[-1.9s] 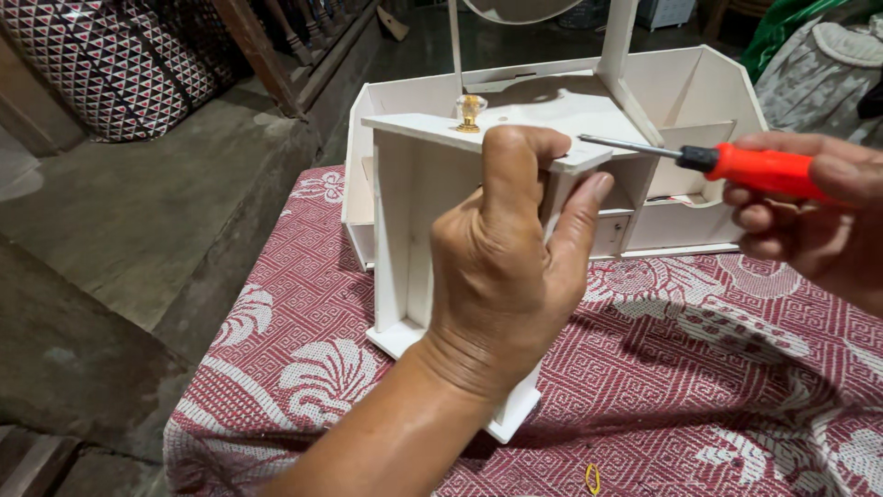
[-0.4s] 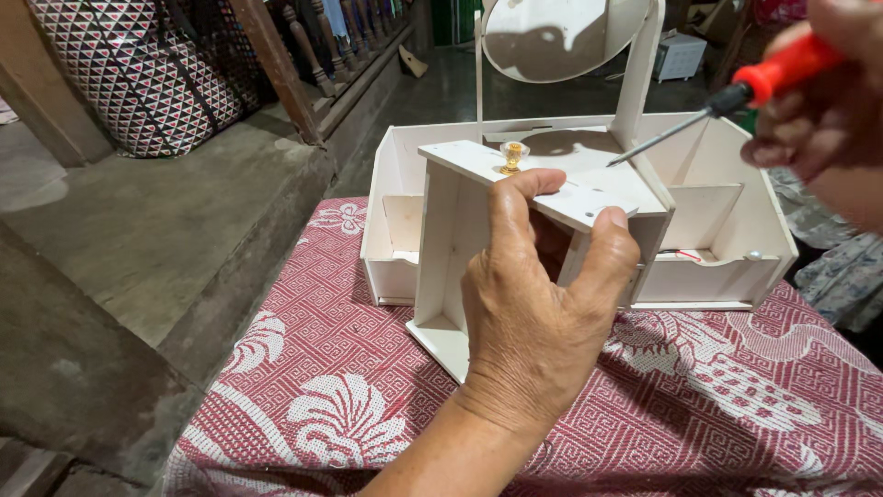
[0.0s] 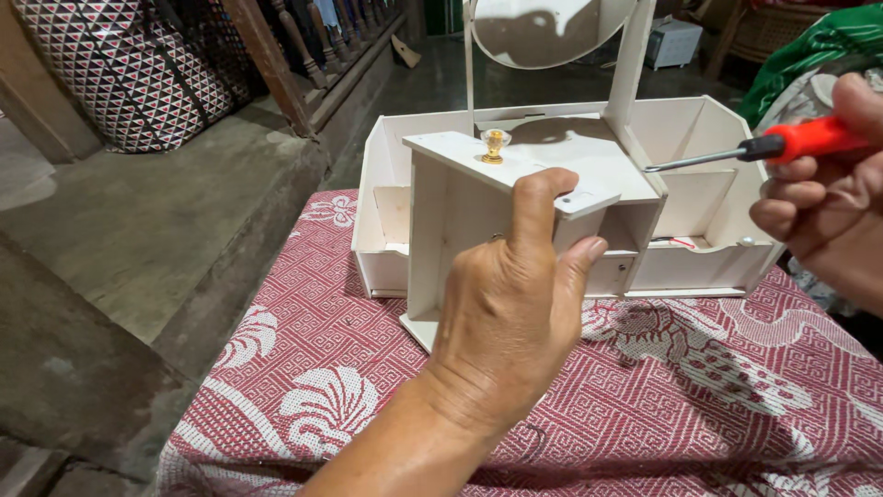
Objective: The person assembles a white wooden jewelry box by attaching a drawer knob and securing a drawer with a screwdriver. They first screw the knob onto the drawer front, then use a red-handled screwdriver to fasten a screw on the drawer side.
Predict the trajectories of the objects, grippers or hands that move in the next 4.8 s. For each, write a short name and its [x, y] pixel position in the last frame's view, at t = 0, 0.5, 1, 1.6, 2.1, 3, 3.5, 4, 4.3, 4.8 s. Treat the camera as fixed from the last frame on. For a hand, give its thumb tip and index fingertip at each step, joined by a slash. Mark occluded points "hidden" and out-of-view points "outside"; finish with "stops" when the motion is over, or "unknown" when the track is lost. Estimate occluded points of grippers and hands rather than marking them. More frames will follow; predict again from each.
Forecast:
white wooden drawer with gold knob: [462, 246] [444, 282] [445, 312] [447, 317] [455, 327] [457, 335] [450, 355] stops
red-handled screwdriver: [781, 144] [762, 208] [740, 265] [717, 278] [710, 278] [724, 309] [695, 344] [692, 341] [692, 352] [702, 395]
left hand: [592, 243]/[566, 176] [569, 337]/[569, 269] [538, 401]/[582, 331] [579, 383]/[577, 305] [605, 382]/[596, 305] [597, 389]/[601, 334] [542, 410]/[585, 384] [575, 424]/[573, 332] [575, 421]/[578, 337] [582, 411]/[564, 350]
right hand: [854, 95]/[787, 151] [804, 153]/[775, 196] [778, 217]/[748, 250] [751, 236]/[732, 257] [747, 237]/[719, 253] [764, 273]/[718, 290] [739, 323]/[700, 331] [798, 269]/[690, 326] [759, 285]/[689, 333] [707, 383]/[709, 409]

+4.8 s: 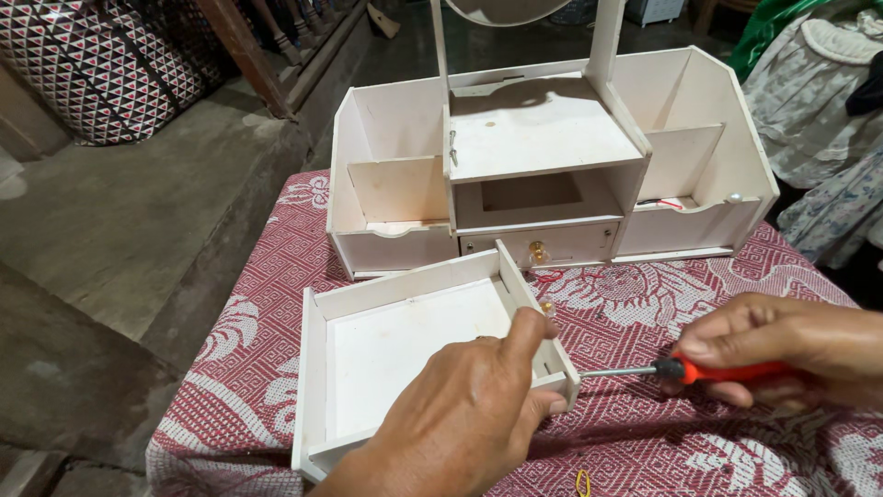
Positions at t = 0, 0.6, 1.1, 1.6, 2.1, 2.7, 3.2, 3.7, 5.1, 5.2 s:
red-handled screwdriver: [687, 369] [686, 364] [686, 364] [690, 348] [686, 349] [685, 345] [691, 349] [686, 341] stops
left hand: [559, 400]/[540, 337] [539, 392]/[536, 397] [547, 393]/[536, 401] [547, 394]/[538, 400] [547, 390]/[541, 393] [552, 392]/[537, 399] [552, 392]/[537, 398] [538, 392]/[575, 331] [581, 399]/[561, 351] [581, 402]/[561, 354]
right hand: [691, 356]/[695, 381] [682, 348]/[685, 374] [697, 389]/[679, 365] [691, 381]/[711, 378] [683, 394]/[710, 386] [702, 369]/[680, 335] [676, 332]/[711, 350] [681, 333]/[698, 340] [682, 361]/[688, 358] [692, 373]/[694, 348]

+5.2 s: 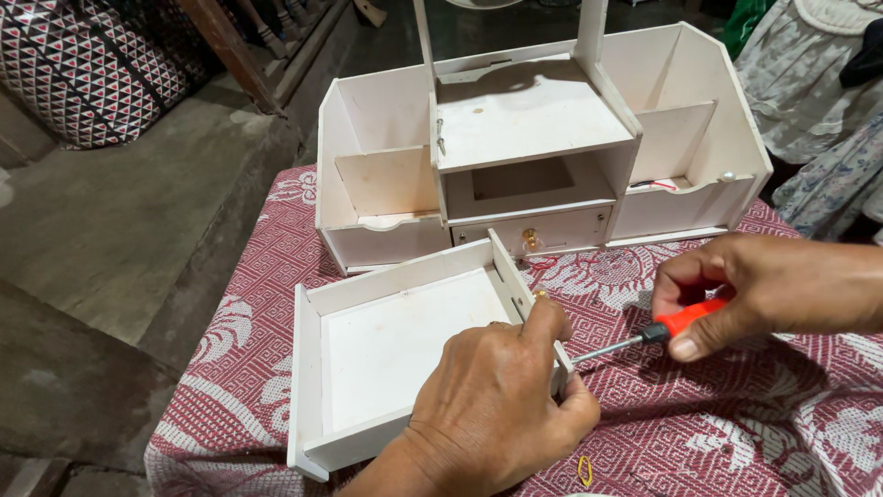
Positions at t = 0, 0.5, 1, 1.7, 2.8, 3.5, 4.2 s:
right hand: [683, 354]/[685, 329] [685, 331]/[678, 343] [685, 352]/[661, 324] [683, 319]/[674, 327] [688, 320]/[673, 315] [684, 327]/[674, 315] [676, 313]/[674, 303]

